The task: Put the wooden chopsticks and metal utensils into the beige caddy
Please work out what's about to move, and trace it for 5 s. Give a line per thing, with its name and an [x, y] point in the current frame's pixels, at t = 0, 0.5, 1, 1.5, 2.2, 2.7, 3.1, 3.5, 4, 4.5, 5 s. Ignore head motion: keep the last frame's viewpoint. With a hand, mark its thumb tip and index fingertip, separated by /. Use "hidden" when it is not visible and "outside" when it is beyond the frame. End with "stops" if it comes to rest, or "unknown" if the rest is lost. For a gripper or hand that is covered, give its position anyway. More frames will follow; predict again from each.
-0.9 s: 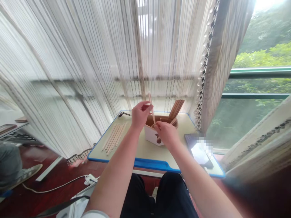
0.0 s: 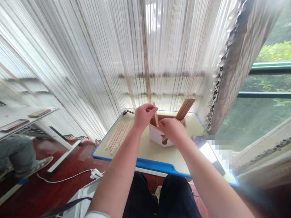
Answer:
pale wooden chopstick pair: [179, 123] [179, 123] [179, 123] [173, 126] [158, 124] [156, 123] stops
left hand: [157, 108]/[155, 109] [154, 104]/[153, 106] [161, 115]/[161, 115] [160, 114]/[157, 117] [154, 118]/[153, 112] [155, 117]/[153, 113] [155, 117]/[155, 115] [133, 123]/[134, 119] [122, 142]/[121, 141] [118, 140]/[119, 140] [118, 141]/[119, 136]
right hand: [160, 123]/[162, 130] [159, 123]/[159, 128] [180, 124]/[184, 123] [172, 117]/[171, 122] [158, 123]/[157, 125] [157, 123]/[156, 124] [160, 123]/[158, 121] [150, 133]/[145, 128] [135, 137]/[133, 133] [135, 136]/[133, 131] [131, 138]/[131, 137]

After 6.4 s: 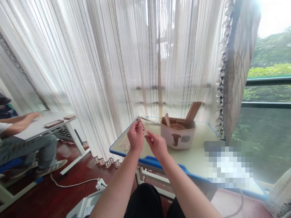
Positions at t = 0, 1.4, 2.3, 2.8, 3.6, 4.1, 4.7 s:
pale wooden chopstick pair: [144, 128] [169, 117] [170, 121] stops
left hand: [142, 123]/[143, 123] [171, 106]/[169, 106] [170, 111]/[169, 113] [165, 97]/[163, 98] [138, 140]/[140, 139] stops
right hand: [148, 137]/[146, 133] [172, 123]/[171, 124] [175, 121]/[175, 119] [173, 123]/[172, 118] [152, 142]/[150, 140] [152, 143]/[150, 142] [151, 144]/[149, 144]

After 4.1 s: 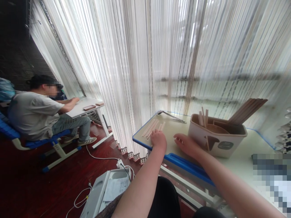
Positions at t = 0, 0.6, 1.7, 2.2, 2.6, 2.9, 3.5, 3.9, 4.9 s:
pale wooden chopstick pair: [159, 129] [161, 129] [183, 102] [196, 103] [194, 111] [194, 116] [194, 117] [193, 114] [193, 114]
left hand: [160, 134]/[161, 134] [161, 134]/[163, 134] [184, 109]/[184, 108] [199, 108]/[198, 108] [198, 109]/[197, 108] [197, 109]/[197, 109] [194, 111]/[191, 108] [205, 112]/[204, 112] [209, 116]/[208, 115]
right hand: [177, 139]/[174, 138] [176, 140]/[173, 140] [184, 85]/[182, 86] [200, 83]/[195, 79] [196, 94]/[193, 94] [196, 101]/[193, 101] [200, 97]/[198, 100] [207, 105]/[205, 106] [213, 111]/[209, 110]

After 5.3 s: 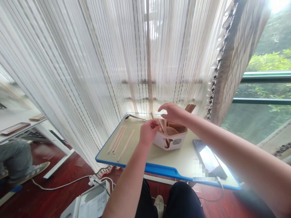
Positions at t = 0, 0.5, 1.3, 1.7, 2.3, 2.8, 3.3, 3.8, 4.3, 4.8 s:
pale wooden chopstick pair: [126, 145] [129, 137] [132, 138] [132, 139] [134, 128] [153, 112] [153, 116] [154, 121] [153, 119] hidden
left hand: [160, 126]/[159, 122] [128, 143]/[127, 141] [127, 144]/[129, 143] [125, 145]/[127, 145] [133, 137]/[134, 133] [150, 111]/[151, 110] [152, 119]/[152, 118] [153, 119]/[154, 119] [155, 120]/[152, 117] [121, 139]/[119, 138]
right hand: [163, 115]/[158, 112] [132, 134]/[127, 131] [139, 138]/[137, 134] [138, 136]/[135, 138] [132, 128]/[130, 129] [150, 99]/[147, 97] [152, 103]/[148, 103] [151, 113]/[148, 112] [152, 110]/[146, 110] [129, 126]/[124, 127]

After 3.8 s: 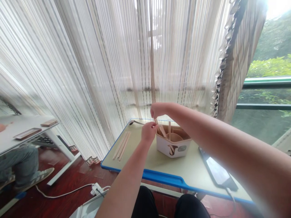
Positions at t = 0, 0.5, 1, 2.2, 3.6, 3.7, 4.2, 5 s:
pale wooden chopstick pair: [125, 147] [125, 147] [125, 147] [122, 149] [142, 116] [144, 106] [162, 119] [161, 124]
left hand: [158, 125]/[158, 126] [159, 127]/[157, 123] [126, 145]/[124, 144] [120, 150]/[121, 148] [142, 112]/[142, 113] [146, 105]/[145, 106] [156, 103]/[153, 100] [156, 106]/[154, 105]
right hand: [156, 119]/[153, 119] [156, 117]/[150, 117] [134, 133]/[129, 134] [126, 152]/[124, 148] [153, 125]/[150, 124] [156, 117]/[152, 116] [161, 119]/[160, 121] [157, 116]/[159, 118]

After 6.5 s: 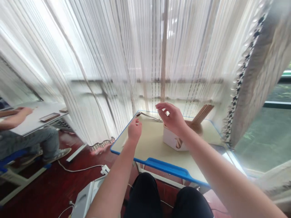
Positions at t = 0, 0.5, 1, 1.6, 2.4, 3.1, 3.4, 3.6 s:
pale wooden chopstick pair: [133, 130] [129, 130] [128, 130] [134, 127] [132, 130] [194, 183] [181, 175] [171, 172]
left hand: [141, 121]/[140, 118] [133, 136]/[131, 135] [131, 135]/[131, 135] [135, 134]/[137, 135] [138, 139]/[140, 140] [162, 161]/[162, 153] [144, 146]/[146, 143] [145, 139]/[146, 137]
right hand: [160, 110]/[155, 107] [139, 129]/[135, 126] [138, 130]/[137, 128] [141, 125]/[139, 127] [139, 121]/[138, 122] [184, 130]/[180, 129] [180, 156]/[178, 157] [178, 153]/[173, 140]

